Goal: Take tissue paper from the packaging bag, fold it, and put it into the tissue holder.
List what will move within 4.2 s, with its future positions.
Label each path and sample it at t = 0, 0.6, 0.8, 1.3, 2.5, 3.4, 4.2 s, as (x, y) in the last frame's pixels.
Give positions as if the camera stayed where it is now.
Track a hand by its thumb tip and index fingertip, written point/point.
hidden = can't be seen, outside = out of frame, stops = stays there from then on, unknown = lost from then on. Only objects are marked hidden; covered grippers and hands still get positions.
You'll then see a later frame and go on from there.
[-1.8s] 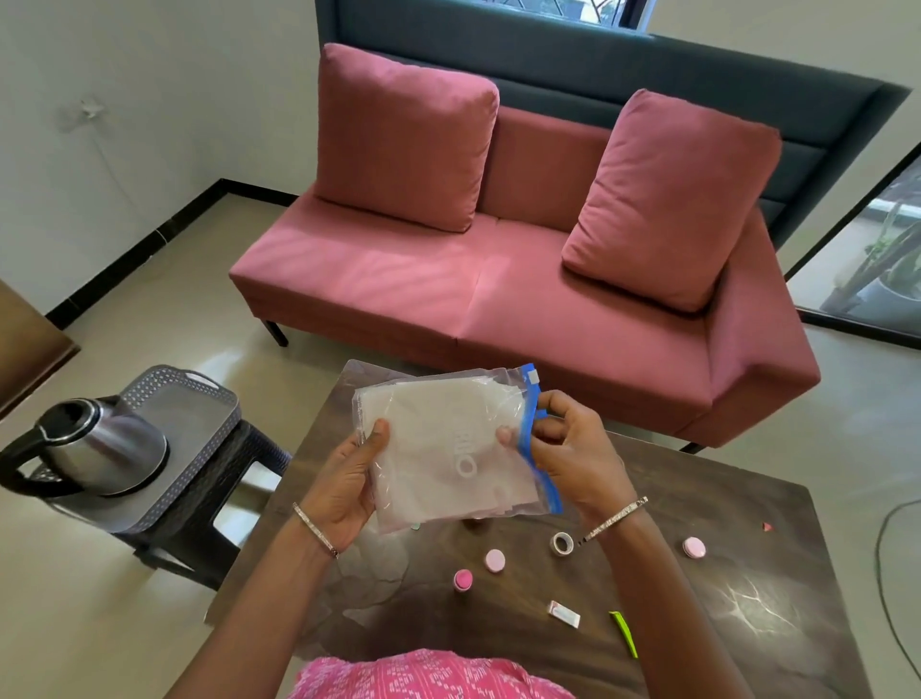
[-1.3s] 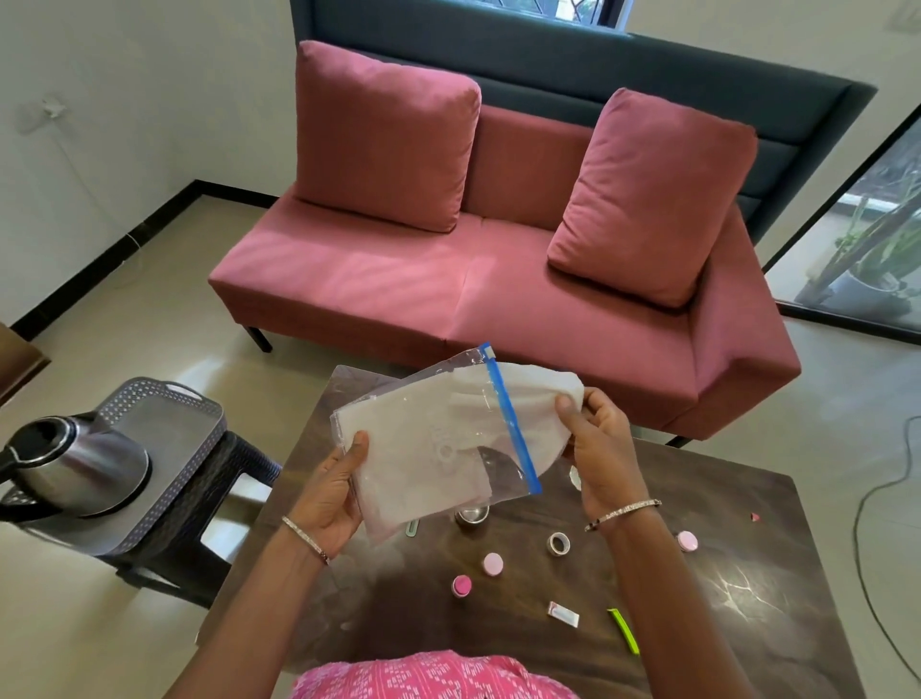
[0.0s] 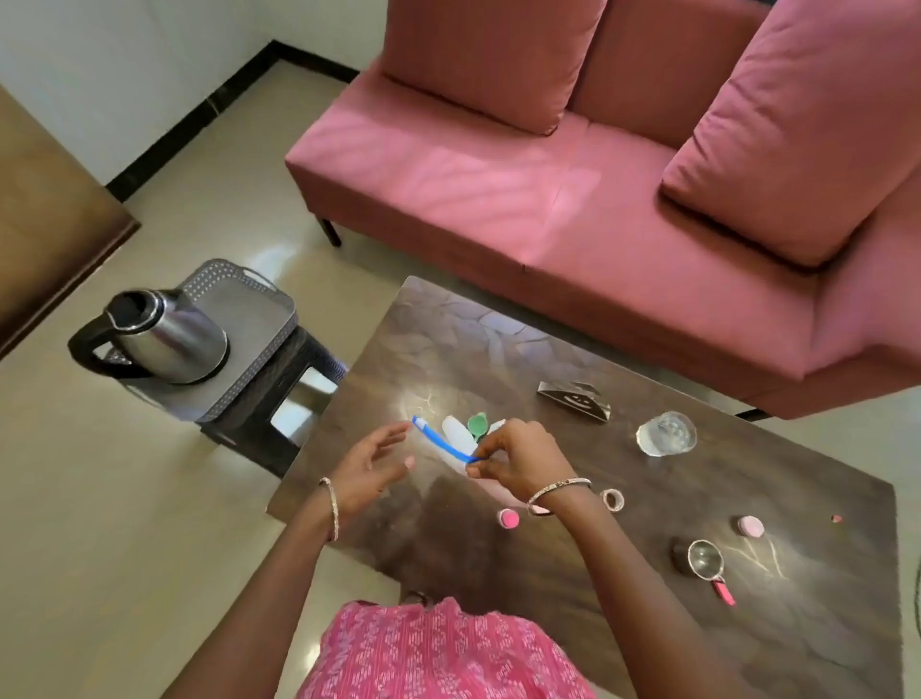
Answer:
clear zip bag of tissues with blue seal: (458, 455) (403, 460) (394, 459) (404, 465) stops
white tissue paper sheet: (469, 438) (457, 398) (466, 407) (460, 411) (725, 484) (840, 504) (741, 454)
left hand: (413, 463)/(413, 429) (372, 452)/(374, 454) (377, 440)/(372, 436) (419, 352)/(442, 393) (649, 413)/(638, 396) (691, 429)/(716, 421) (645, 394)/(630, 358)
right hand: (467, 467)/(469, 458) (474, 420)/(465, 412) (482, 416)/(474, 400) (477, 410)/(473, 387) (792, 525)/(798, 523) outside (876, 448)/(884, 454)

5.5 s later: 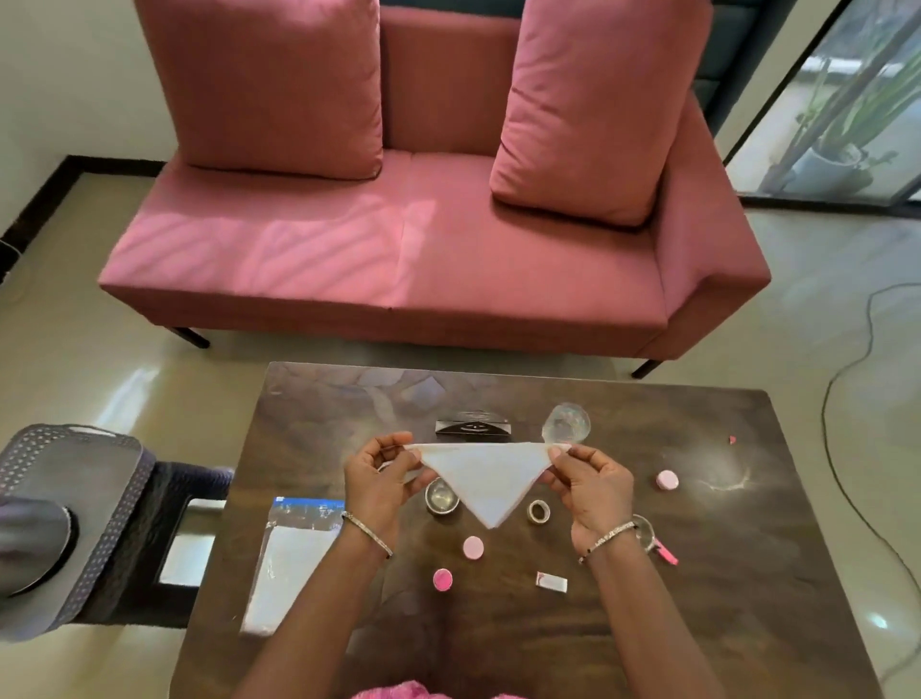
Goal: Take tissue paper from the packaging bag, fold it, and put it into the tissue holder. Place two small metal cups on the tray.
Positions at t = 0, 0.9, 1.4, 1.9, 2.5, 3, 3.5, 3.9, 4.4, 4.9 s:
white tissue paper sheet: (489, 476) (479, 429) (476, 427) (476, 428) (477, 420) stops
small steel cup: (442, 497) (442, 497) (442, 497) (442, 497) (442, 497) (442, 497) (447, 504) (486, 530) (498, 541) (456, 575)
small steel cup: (642, 535) (642, 535) (642, 535) (642, 535) (642, 535) (642, 535) (642, 535) (633, 535) (624, 532) (558, 571)
left hand: (418, 453)/(410, 441) (438, 421)/(435, 416) (436, 428)/(433, 423) (429, 430)/(430, 425) (412, 463)/(418, 456) (454, 514)/(435, 478) (457, 525)/(440, 493) (511, 549)/(483, 517) (521, 561)/(495, 525) (482, 598)/(451, 558)
right hand: (550, 451)/(559, 447) (513, 428)/(514, 425) (512, 432)/(513, 430) (511, 420)/(512, 425) (519, 449)/(516, 448) (537, 539)/(534, 542) (602, 565)/(600, 565) (616, 541)/(654, 532) (607, 533)/(634, 522) (545, 601)/(554, 548)

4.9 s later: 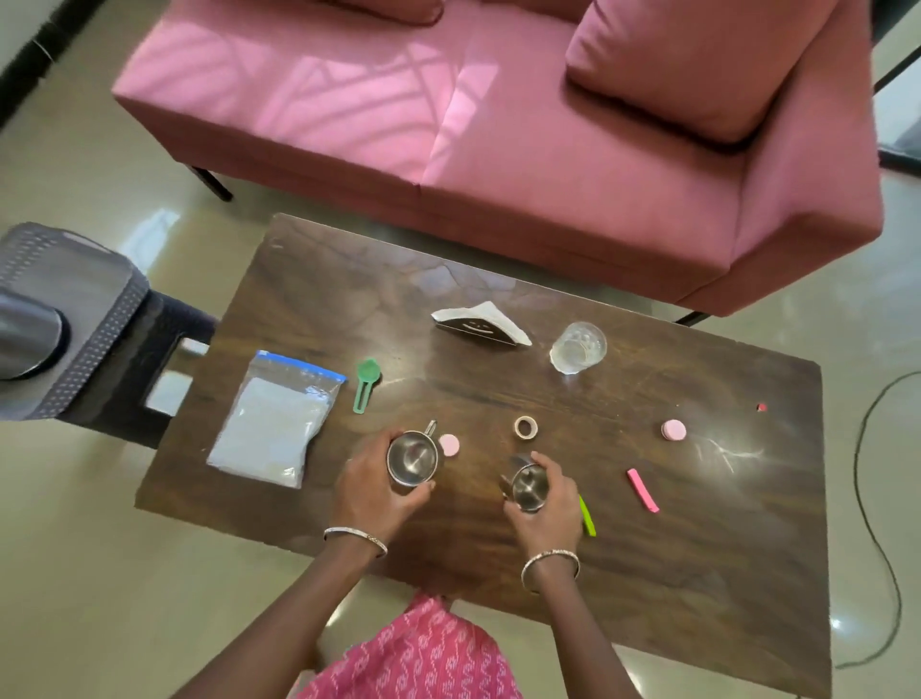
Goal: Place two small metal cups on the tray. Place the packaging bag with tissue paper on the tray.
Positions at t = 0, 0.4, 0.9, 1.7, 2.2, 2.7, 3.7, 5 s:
small steel cup: (412, 458) (190, 506) outside outside outside outside (26, 256) (23, 257)
small steel cup: (527, 486) (338, 530) (12, 528) outside outside (52, 266) (66, 272) (59, 268)
left hand: (434, 487)/(410, 441) (219, 539)/(184, 478) outside outside outside (5, 259)/outside (30, 278)/(12, 246) outside
right hand: (504, 508)/(527, 460) (299, 578)/(318, 509) outside outside outside (31, 279)/(43, 248) (53, 289)/(62, 254) (49, 383)/(45, 380)

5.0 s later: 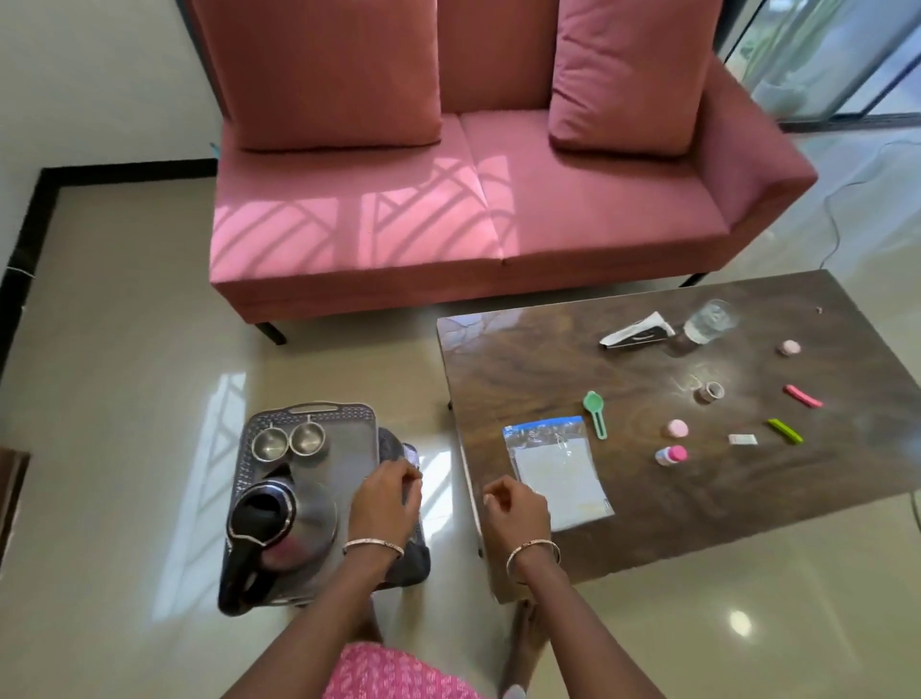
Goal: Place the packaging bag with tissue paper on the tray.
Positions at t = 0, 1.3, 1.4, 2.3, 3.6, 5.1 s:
clear zip bag of tissues with blue seal: (557, 473) (557, 477) (558, 479) (595, 388) (836, 431) (630, 439)
left hand: (415, 483)/(417, 482) (513, 434)/(504, 439) (510, 431)/(507, 437) (574, 352)/(564, 360) (793, 361)/(816, 374) (598, 451)/(599, 441)
right hand: (490, 499)/(484, 498) (585, 449)/(590, 450) (580, 446)/(586, 447) (640, 381)/(649, 373) (915, 352)/outside (714, 370)/(698, 339)

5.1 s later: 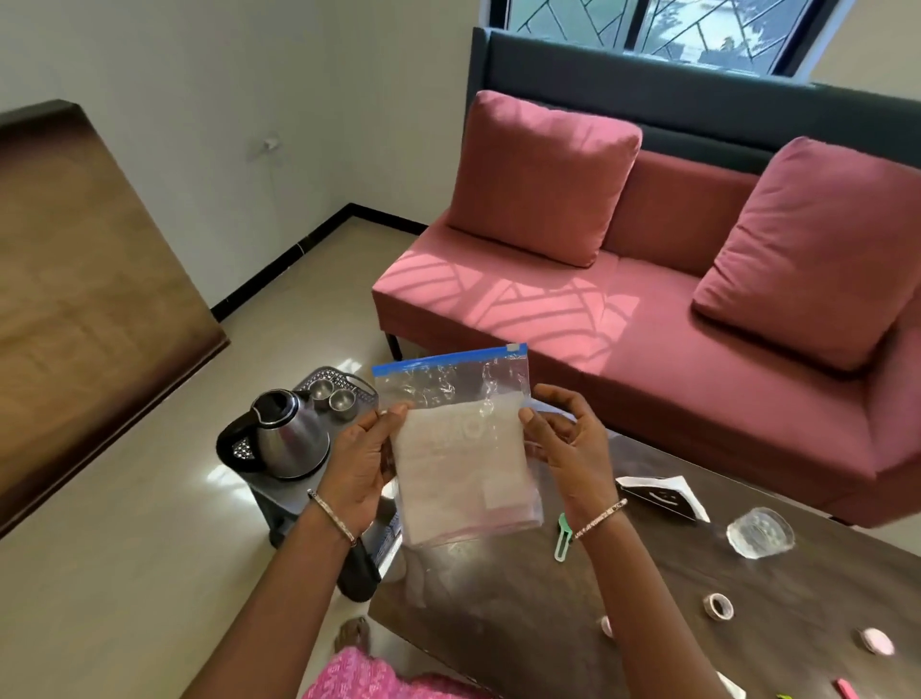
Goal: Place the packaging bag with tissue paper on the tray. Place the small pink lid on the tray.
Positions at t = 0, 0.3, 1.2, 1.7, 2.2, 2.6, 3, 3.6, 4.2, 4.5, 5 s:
clear zip bag of tissues with blue seal: (460, 447) (409, 430) (336, 369) (318, 394) (324, 403) (326, 393) stops
small jar with pale pink lid: (607, 625) (607, 625) (607, 625) (607, 625) (607, 625) (607, 625) (607, 625) (607, 625) (607, 625) (607, 625) (640, 617)
left hand: (406, 408)/(415, 408) (351, 379)/(343, 374) (298, 334)/(299, 328) (291, 354)/(292, 355) (294, 371)/(294, 367) (275, 353)/(276, 347) (312, 391)/(316, 387) (473, 499)/(480, 496) (596, 580)/(609, 582) (639, 590)/(650, 590) (658, 621)/(651, 592)
right hand: (522, 411)/(536, 393) (450, 380)/(446, 364) (347, 351)/(349, 344) (330, 381)/(330, 380) (340, 391)/(342, 391) (335, 381)/(352, 381) (374, 401)/(374, 404) (542, 527)/(537, 532) (705, 680)/(697, 685) (751, 689)/(743, 690) (749, 655)/(743, 656)

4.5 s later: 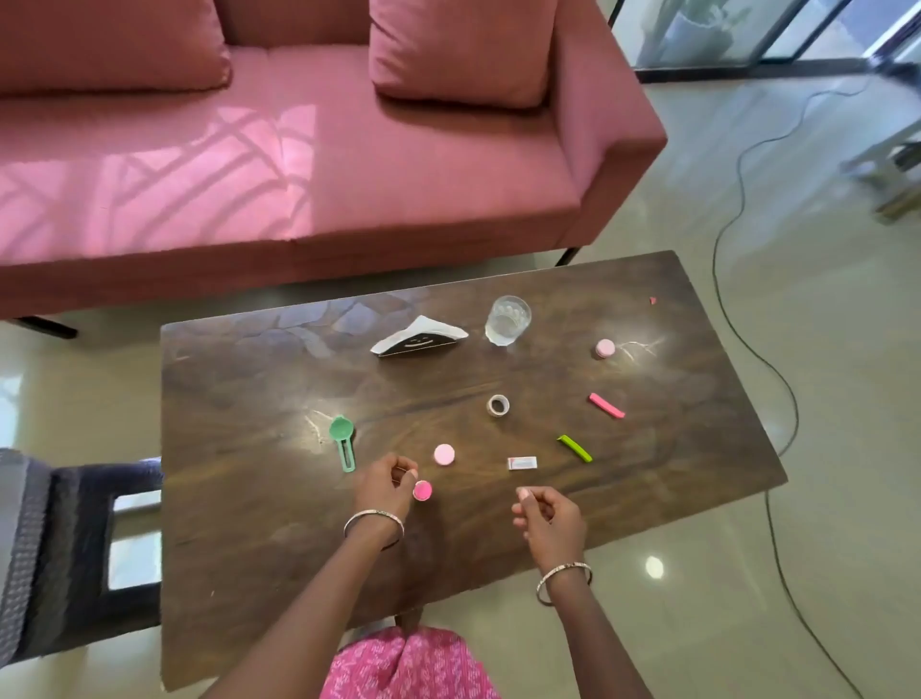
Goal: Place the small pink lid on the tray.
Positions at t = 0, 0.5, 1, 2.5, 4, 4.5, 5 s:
small jar with pale pink lid: (445, 454) (449, 455) (456, 450) (395, 493) outside outside (13, 481)
small jar with pale pink lid: (604, 349) (604, 349) (604, 349) (486, 462) outside outside (24, 478)
left hand: (411, 477)/(417, 475) (456, 462)/(443, 440) (468, 445)/(455, 436) (413, 503)/(393, 483) outside outside outside
right hand: (522, 494)/(516, 501) (521, 451)/(517, 457) (590, 415)/(585, 415) (479, 480)/(483, 452) outside outside (16, 489)/(18, 470)

